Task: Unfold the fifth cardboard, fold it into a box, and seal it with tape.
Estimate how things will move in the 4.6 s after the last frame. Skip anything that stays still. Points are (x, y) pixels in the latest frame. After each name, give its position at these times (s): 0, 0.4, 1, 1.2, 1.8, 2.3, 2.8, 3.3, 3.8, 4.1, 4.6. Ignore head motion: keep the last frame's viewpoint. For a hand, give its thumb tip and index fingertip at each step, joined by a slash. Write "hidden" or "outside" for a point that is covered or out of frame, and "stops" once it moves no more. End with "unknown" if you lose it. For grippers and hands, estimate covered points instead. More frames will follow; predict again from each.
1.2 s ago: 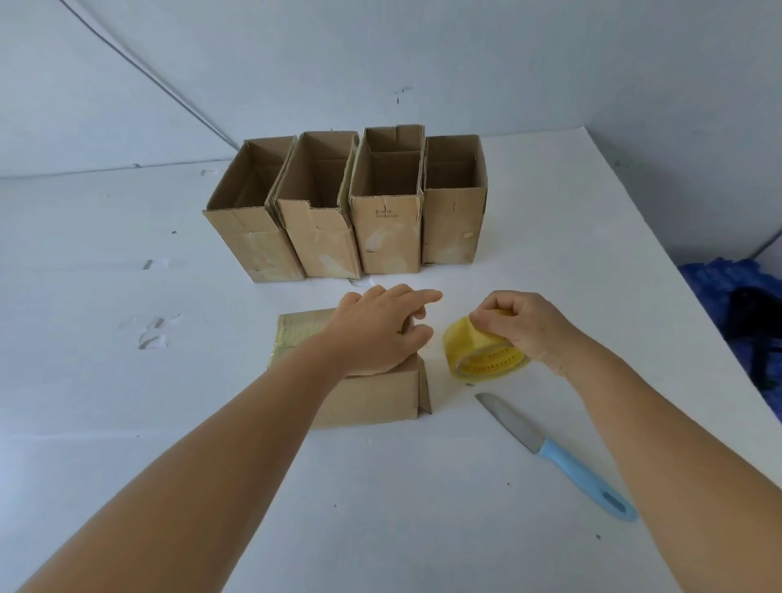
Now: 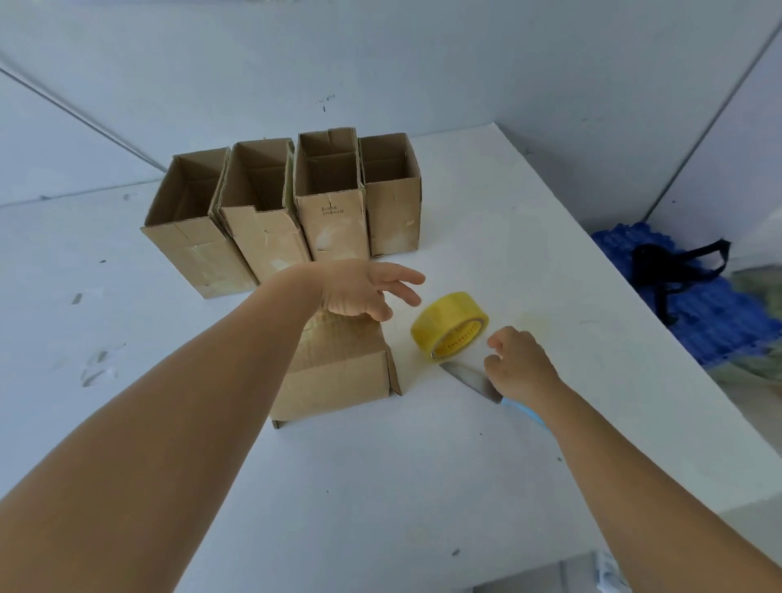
yellow tape roll: (448, 326) (448, 326) (448, 326) (448, 326) (448, 326) (448, 326) (448, 326) (448, 326) (448, 326) (448, 326) (427, 323)
knife with light blue handle: (503, 399) (499, 391) (463, 351) (456, 352) (473, 353) (471, 338) (483, 337) (469, 343) (472, 373) (491, 384) (557, 351)
left hand: (383, 317)/(425, 281) (381, 318)/(423, 282) (381, 322)/(425, 279) (382, 320)/(420, 274) (386, 326)/(417, 285) (385, 327)/(418, 268) (384, 323)/(425, 285) (389, 323)/(427, 275) (383, 318)/(425, 260) stops
right hand: (493, 353)/(492, 343) (497, 390)/(491, 391) (457, 340)/(420, 317) (439, 332)/(405, 314) (455, 338)/(415, 320) (467, 328)/(438, 296) (479, 324)/(453, 287) (461, 332)/(426, 306) (456, 364)/(424, 336) (481, 388)/(485, 369) (423, 317)/(433, 302)

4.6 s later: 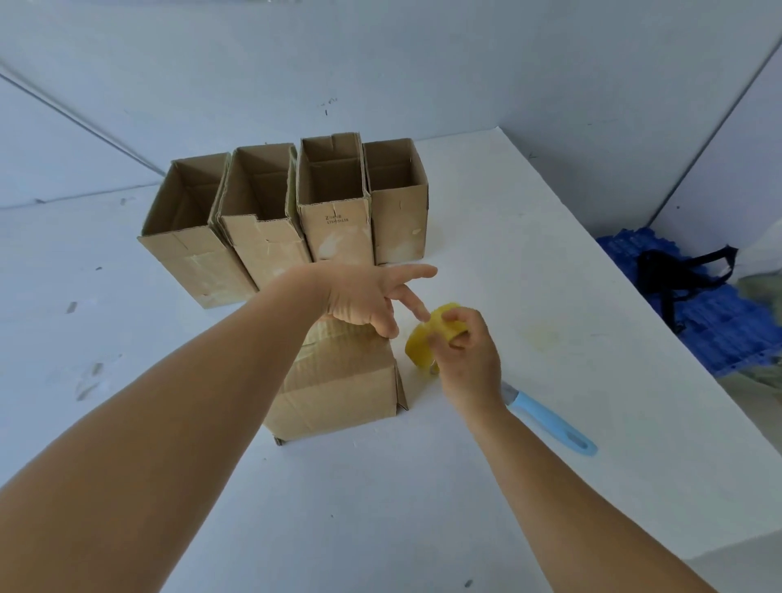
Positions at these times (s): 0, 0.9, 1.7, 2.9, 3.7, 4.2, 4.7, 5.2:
small brown cardboard box: (335, 377) (333, 372) (329, 370) (326, 378) (126, 358) (41, 319) (123, 263) (136, 252)
yellow tape roll: (435, 339) (513, 310) stops
left hand: (392, 334)/(437, 267) (397, 327)/(366, 260) (285, 367)/(265, 332) (275, 378)/(294, 392) (28, 421)/(30, 386) (20, 374)/(27, 337) (102, 327)/(104, 292) (122, 323)/(113, 281)
right hand: (430, 330)/(441, 315) (470, 319)/(473, 325) (402, 324)/(414, 315) (372, 352)/(365, 360) (195, 402)/(177, 374) (91, 361)/(83, 315) (149, 325)/(165, 284) (153, 322)/(178, 283)

